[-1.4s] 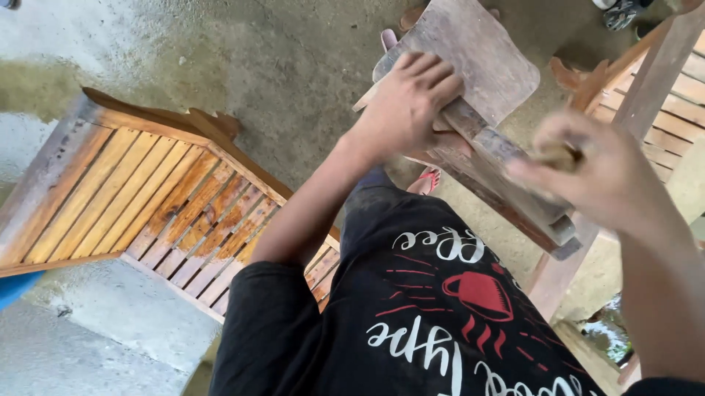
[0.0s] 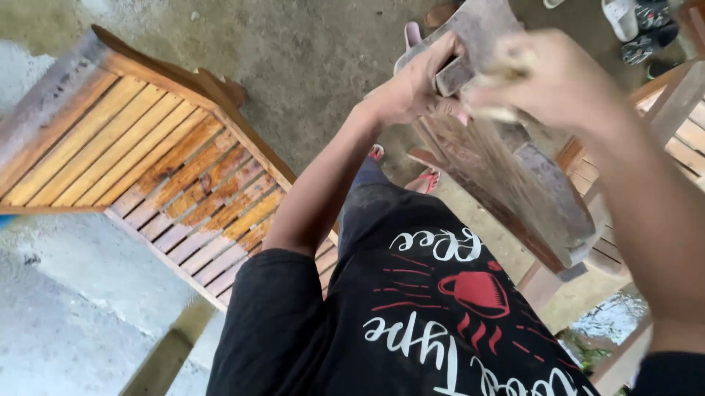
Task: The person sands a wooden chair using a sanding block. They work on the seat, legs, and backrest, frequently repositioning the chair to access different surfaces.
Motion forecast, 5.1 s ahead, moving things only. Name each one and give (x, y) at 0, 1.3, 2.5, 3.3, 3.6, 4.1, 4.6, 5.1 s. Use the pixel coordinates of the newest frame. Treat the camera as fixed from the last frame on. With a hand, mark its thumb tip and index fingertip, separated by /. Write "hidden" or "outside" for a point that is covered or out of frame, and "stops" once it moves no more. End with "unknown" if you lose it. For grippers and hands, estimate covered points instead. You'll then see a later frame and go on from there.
wooden chair: (490, 137) (495, 135) (492, 155) (619, 206) (644, 233) (615, 224) (590, 216) (649, 177)
folded sandpaper pad: (501, 86) (535, 134) (463, 77) (578, 223) (589, 259) (588, 238) (599, 274) (553, 181)
left hand: (473, 122)/(467, 66) (470, 124)/(451, 76) (472, 125)/(454, 75) (522, 151)/(563, 131) (643, 182)/(600, 198) unknown
right hand: (470, 105)/(497, 101) (485, 140)/(517, 103) (454, 88)/(469, 54) (547, 249)/(560, 228) (559, 271)/(582, 261) (557, 238)/(596, 241) (586, 282)/(605, 262) (547, 185)/(531, 195)

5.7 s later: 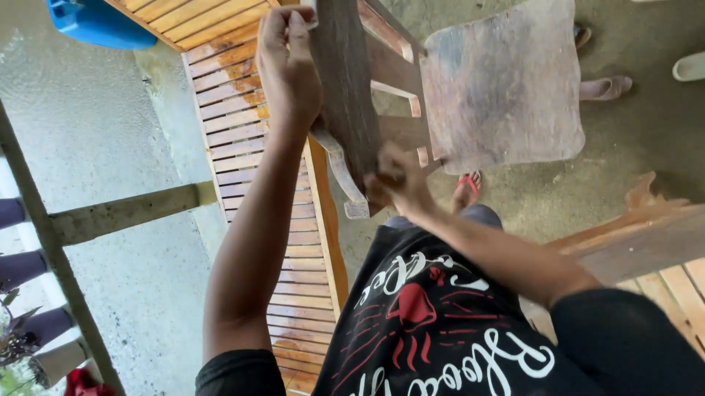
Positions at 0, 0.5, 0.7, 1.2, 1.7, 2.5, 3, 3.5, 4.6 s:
wooden chair: (424, 99) (424, 94) (424, 97) (419, 94) (428, 102) (417, 101) (427, 106) hidden (448, 93)
folded sandpaper pad: (383, 181) (385, 171) (373, 123) (385, 182) (375, 135) (384, 193) (359, 125) (381, 167) (344, 47)
left hand: (294, 20)/(312, 19) (293, 15)/(313, 21) (299, 22)/(290, 55) (296, 20)/(297, 48) (300, 41)/(288, 71) (293, 33)/(283, 59) (293, 67)/(276, 59) unknown
right hand: (366, 179)/(387, 180) (371, 175)/(380, 171) (354, 116)/(368, 126) (367, 192)/(376, 184) (350, 149)/(361, 144) (368, 186)/(374, 179) (343, 139)/(357, 140) (361, 173)/(376, 170) (329, 56)/(360, 55)

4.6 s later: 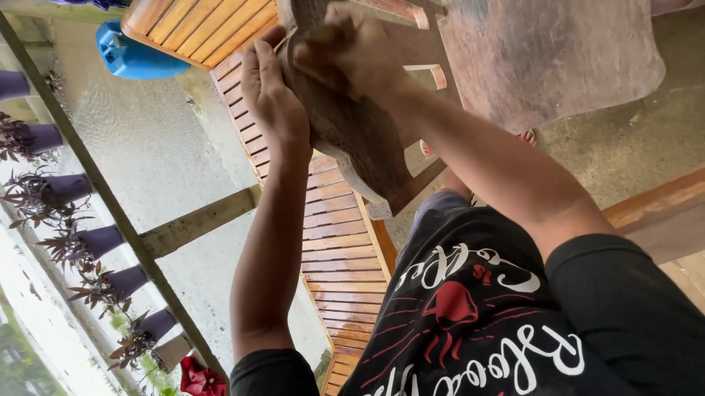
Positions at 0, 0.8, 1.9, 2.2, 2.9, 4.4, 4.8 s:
wooden chair: (452, 72) (440, 73) (433, 67) (434, 66) (428, 67) stops
folded sandpaper pad: (325, 49) (318, 80) (334, 118) (340, 122) (346, 126) (445, 162) (435, 140)
left hand: (258, 47)/(282, 30) (241, 52)/(280, 36) (227, 57)/(276, 36) (231, 57)/(278, 38) (227, 55)/(275, 34) (423, 173)/(416, 172) (404, 136)/(401, 130)
right hand: (311, 63)/(343, 54) (290, 78)/(322, 76) (309, 110)/(336, 106) (308, 107)/(340, 107) (314, 113)/(347, 110) (456, 148)/(427, 101) (409, 145)/(415, 148)

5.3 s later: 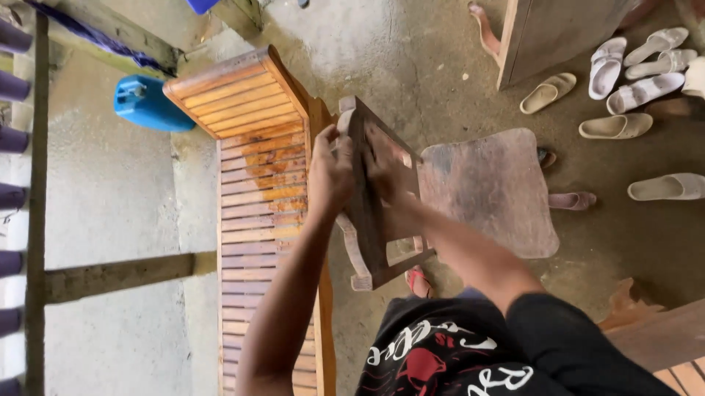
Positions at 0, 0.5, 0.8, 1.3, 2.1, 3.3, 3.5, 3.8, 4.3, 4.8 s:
wooden chair: (424, 192) (426, 187) (430, 182) (432, 174) (426, 170) (429, 171) stops
folded sandpaper pad: (371, 160) (368, 176) (373, 134) (384, 195) (376, 141) (377, 149) (375, 171) (372, 168) (366, 120) (368, 167)
right hand: (365, 154)/(363, 136) (361, 172)/(363, 145) (369, 139)/(371, 116) (378, 183)/(382, 152) (372, 148)/(371, 124) (374, 152)/(372, 128) (373, 158)/(370, 131) (371, 158)/(367, 133) (362, 130)/(362, 104) (363, 163)/(359, 140)

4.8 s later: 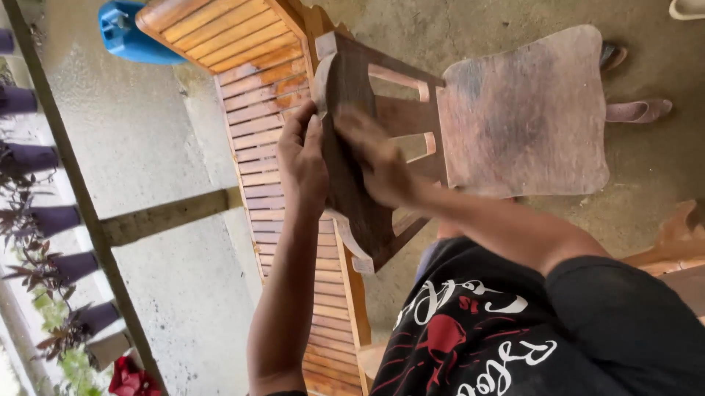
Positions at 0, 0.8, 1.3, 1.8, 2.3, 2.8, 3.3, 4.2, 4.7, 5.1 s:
wooden chair: (441, 134) (444, 132) (451, 141) (451, 141) (435, 168) (404, 175) (358, 167) (344, 173) (334, 178) (336, 178)
folded sandpaper pad: (355, 143) (344, 101) (458, 66) (474, 166) (369, 157) (348, 208) (300, 233) (268, 157) (260, 204) (292, 232)
left hand: (314, 117)/(316, 98) (310, 113)/(315, 94) (380, 191)/(376, 165) (375, 211)/(367, 164) (329, 134)/(330, 109) (301, 151)/(300, 141) (228, 149)/(236, 136) (209, 155)/(223, 158) (217, 155)/(208, 180) (234, 150)/(219, 171)
right hand: (349, 137)/(340, 111) (340, 116)/(326, 91) (476, 45)/(464, 34) (465, 170)/(475, 173) (367, 163)/(358, 133) (346, 206)/(345, 174) (300, 230)/(296, 202) (272, 170)/(263, 146) (260, 205)/(253, 178) (288, 252)/(288, 224)

